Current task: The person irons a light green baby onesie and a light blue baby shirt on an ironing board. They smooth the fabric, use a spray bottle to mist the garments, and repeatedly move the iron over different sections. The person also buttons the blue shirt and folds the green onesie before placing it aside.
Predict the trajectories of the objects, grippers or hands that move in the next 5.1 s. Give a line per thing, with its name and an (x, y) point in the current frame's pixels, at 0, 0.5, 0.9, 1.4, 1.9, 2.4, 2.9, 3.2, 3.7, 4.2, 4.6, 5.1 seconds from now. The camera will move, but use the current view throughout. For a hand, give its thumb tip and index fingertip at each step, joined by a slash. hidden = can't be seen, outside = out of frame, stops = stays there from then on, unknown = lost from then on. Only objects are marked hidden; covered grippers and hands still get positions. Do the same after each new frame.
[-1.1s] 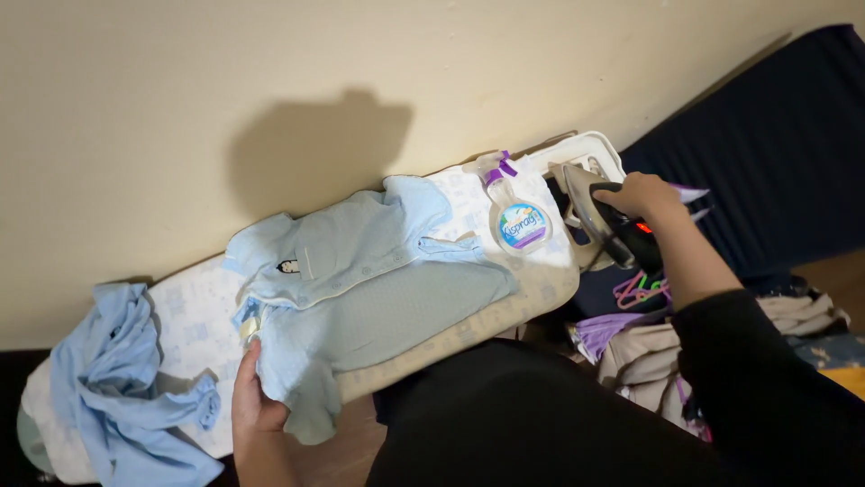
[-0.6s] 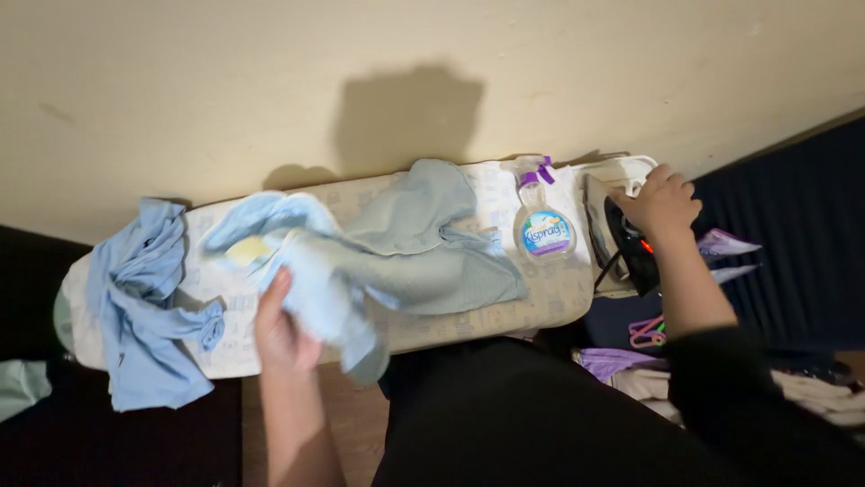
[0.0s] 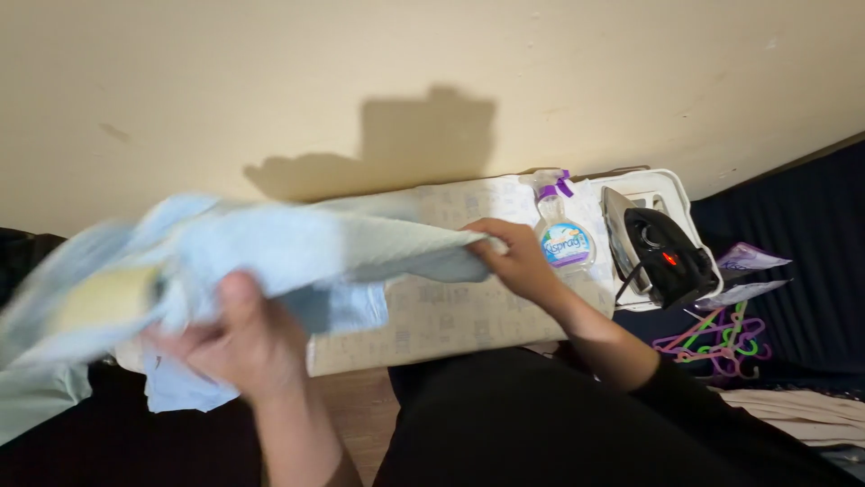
light blue-green baby onesie: (257, 257) (224, 309) (329, 290) (346, 292) (378, 293) (376, 292) (372, 292) (380, 299) (380, 299) (358, 304) (353, 311) (361, 293)
black and silver clothes iron: (658, 250) (658, 250) (658, 250) (658, 250) (658, 250) (658, 250) (658, 250) (658, 250) (645, 249) (562, 295) (436, 291) (482, 315)
left hand: (239, 284)/(151, 274) (161, 201)/(79, 194) (427, 287)/(429, 263) (453, 297)/(464, 269) (489, 322)/(521, 289) (493, 337)/(529, 292) (514, 316)/(528, 283) (512, 311)/(518, 281) (380, 254)/(383, 234) (375, 223)/(365, 221) (367, 209)/(359, 212) (363, 205)/(354, 209)
right hand: (470, 243)/(464, 238) (489, 299)/(493, 269) (500, 302)/(510, 299) (490, 305)/(499, 291) (527, 312)/(546, 316) (539, 311)/(551, 314) (539, 322)/(526, 292) (601, 311)/(602, 298) (644, 230)/(673, 229) (557, 304)/(590, 304) (397, 290)/(435, 284) (445, 322)/(485, 320)

